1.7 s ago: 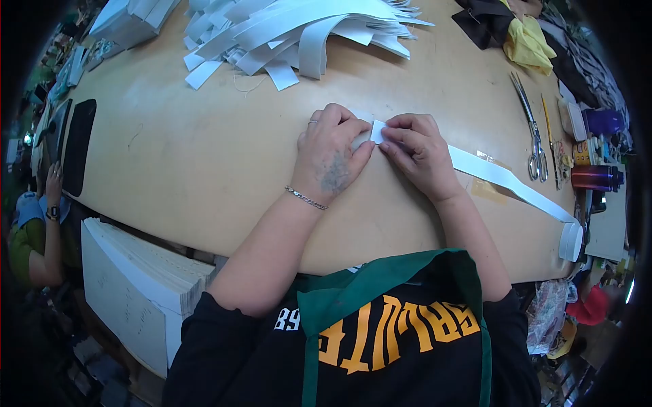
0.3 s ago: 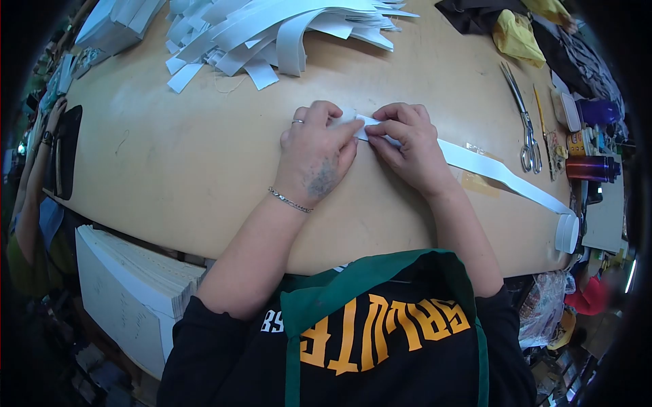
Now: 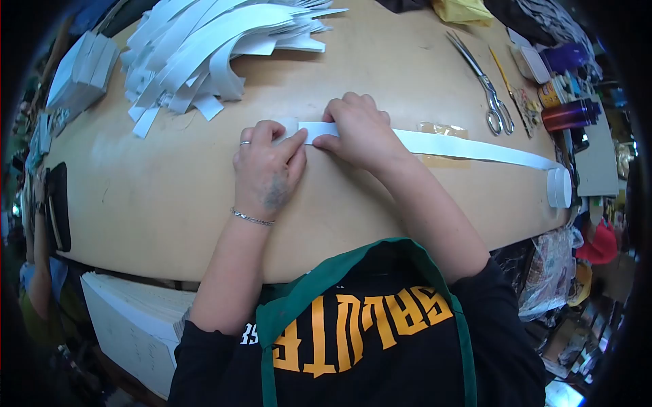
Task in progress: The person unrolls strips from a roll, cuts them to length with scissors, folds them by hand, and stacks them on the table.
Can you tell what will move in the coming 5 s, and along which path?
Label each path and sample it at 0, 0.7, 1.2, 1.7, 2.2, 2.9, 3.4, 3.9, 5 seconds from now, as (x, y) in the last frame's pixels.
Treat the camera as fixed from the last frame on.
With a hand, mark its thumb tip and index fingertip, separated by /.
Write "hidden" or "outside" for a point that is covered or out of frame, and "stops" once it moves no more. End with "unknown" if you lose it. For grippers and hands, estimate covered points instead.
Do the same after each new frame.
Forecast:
roll of white strip with its loose length: (443, 146) (430, 142) (422, 143) (423, 143) (423, 144) (423, 143) (424, 144) (424, 144) (433, 143)
left hand: (296, 150)/(303, 133) (287, 144)/(283, 137) (294, 146)/(283, 140) (295, 146)/(284, 142) (293, 145)/(283, 141) (294, 146)/(286, 140) (291, 144)/(288, 133) (289, 149)/(297, 136) (299, 153)/(309, 132)
right hand: (320, 141)/(332, 121) (318, 128)/(323, 122) stops

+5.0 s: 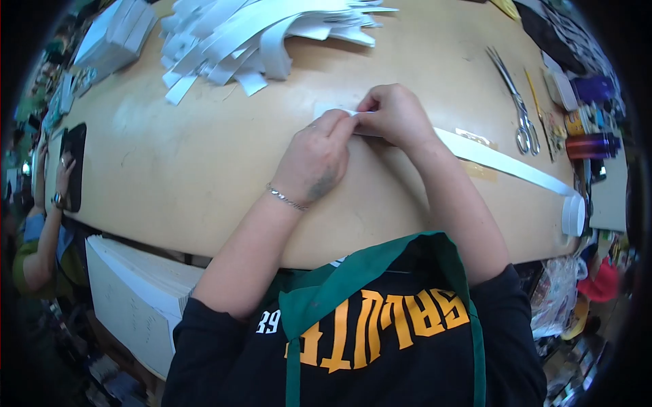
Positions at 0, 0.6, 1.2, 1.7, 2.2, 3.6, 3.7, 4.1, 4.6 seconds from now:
metal scissors: (519, 105) (519, 105) (519, 105) (519, 105) (519, 105) (518, 106) (521, 115) (538, 202) (482, 247)
roll of white strip with its loose length: (471, 151) (492, 161) (496, 163) (519, 168) (516, 166) (509, 162) (508, 161) (509, 160) (502, 160)
left hand: (341, 141)/(354, 121) (350, 139)/(361, 130) (356, 147)/(390, 127) (355, 149)/(392, 128) (356, 155)/(401, 132) (414, 166)/(435, 144) stops
right hand: (356, 120)/(365, 116) (481, 149)/(479, 141) (480, 157)/(479, 149) (458, 167)/(455, 151) (456, 161)/(448, 144) (522, 137)/(527, 139) (524, 135)/(525, 138) (518, 236)/(513, 239) (483, 278)/(460, 299)

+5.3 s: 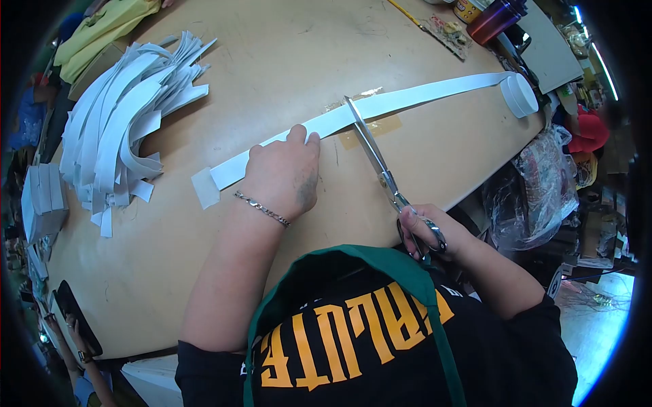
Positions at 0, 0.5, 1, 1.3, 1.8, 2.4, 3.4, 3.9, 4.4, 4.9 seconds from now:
metal scissors: (390, 185) (386, 174) (386, 176) (389, 173) (462, 60) (399, 36) stops
roll of white strip with its loose length: (372, 106) (371, 97) (368, 93) (372, 92) (442, 87) (442, 87) (442, 87) (471, 87) (476, 122) (431, 128)
short white strip piece: hidden hidden hidden hidden (289, 138) (290, 138) (274, 164) hidden hidden hidden
left hand: (298, 175)/(307, 141) (297, 176)/(309, 137) (296, 178)/(309, 136) (296, 176)/(309, 136) (308, 182)/(325, 129) (313, 180)/(329, 129) (221, 184)/(225, 167) (263, 95)/(250, 59) (378, 162)/(371, 158) (301, 217)/(293, 221)
right hand: (399, 209)/(410, 241) (389, 214)/(403, 239) (385, 220)/(391, 238) (397, 217)/(404, 237) (468, 106)/(464, 108) (396, 65)/(395, 49) (343, 143)/(330, 123) (379, 114)/(377, 103) (447, 96)/(452, 70) (501, 94)/(505, 72)

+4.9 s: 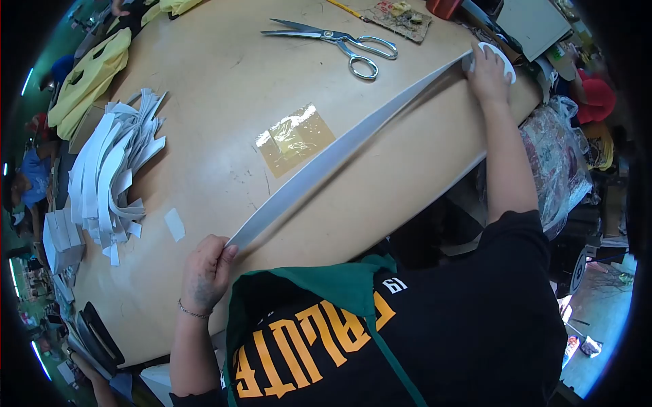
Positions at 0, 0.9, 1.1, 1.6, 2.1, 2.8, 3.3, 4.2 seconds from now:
roll of white strip with its loose length: (351, 140) (221, 223) (215, 225) (211, 228) (212, 226) (193, 221) (189, 215) (179, 210)
left hand: (235, 248)/(231, 251) (195, 228)/(201, 226) (194, 221)/(203, 221) (197, 221)/(204, 220) (197, 222)/(202, 219) (177, 224)/(181, 225) (184, 233)/(174, 232) (182, 229)/(178, 232)
right hand: (476, 71)/(475, 43) (200, 221)/(212, 213) (202, 212)/(213, 209) (203, 216)/(211, 210) (205, 213)/(213, 209) (182, 215)/(185, 206) (187, 206)/(191, 200) (185, 205)/(189, 200)

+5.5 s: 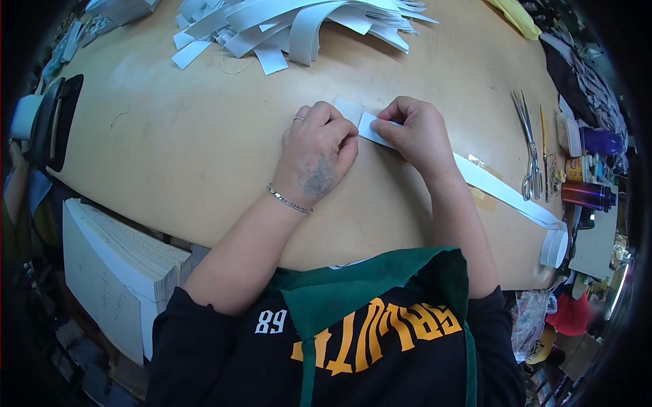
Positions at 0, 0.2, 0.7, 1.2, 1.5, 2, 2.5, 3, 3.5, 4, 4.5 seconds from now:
roll of white strip with its loose length: (479, 177) (479, 177) (483, 180) (482, 179) (482, 180) (482, 179) (446, 159) (477, 177) (497, 187) (500, 189) (485, 181)
left hand: (348, 137)/(350, 134) (349, 137)/(351, 131) (349, 139)/(359, 127) (348, 139)/(353, 133) (348, 141)/(357, 133) (359, 155)/(371, 145) (372, 157)/(388, 141) (377, 164)/(413, 147) (372, 167)/(412, 147) (439, 157)/(450, 139) (451, 159)/(458, 125)
right hand: (378, 125)/(384, 123) (378, 126)/(384, 124) (377, 126)/(383, 122) (379, 123)/(382, 122) (378, 125)/(382, 122) (378, 126)/(381, 122) (444, 164)/(453, 143) (481, 177)/(486, 171) (442, 203)/(466, 178) (436, 203)/(463, 175) (502, 186)/(516, 175)

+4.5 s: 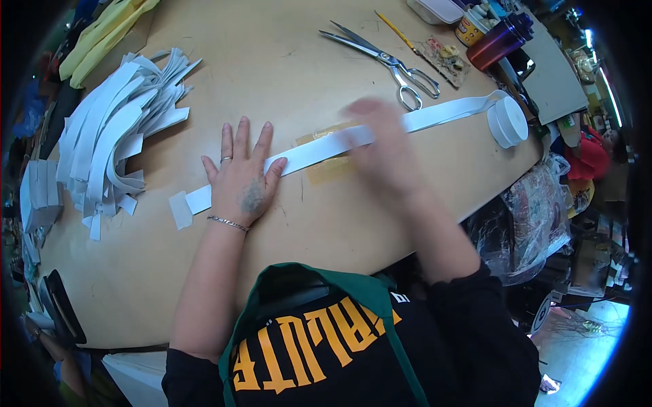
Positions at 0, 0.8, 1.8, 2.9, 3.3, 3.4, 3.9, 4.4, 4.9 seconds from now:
metal scissors: (388, 61) (389, 59) (363, 245) (348, 222) (351, 223) (351, 223) (346, 209) (344, 209) (380, 194)
roll of white strip with its loose length: (336, 143) hidden hidden (348, 139) (349, 141) hidden hidden hidden (411, 121)
right hand: (347, 136)/(350, 112) (414, 84)/(418, 78) (377, 283)/(375, 295) (347, 262)/(359, 278) (344, 263)/(351, 278) (344, 262)/(353, 278) (349, 247)/(368, 269) (344, 246)/(365, 268) (387, 248)/(399, 259)

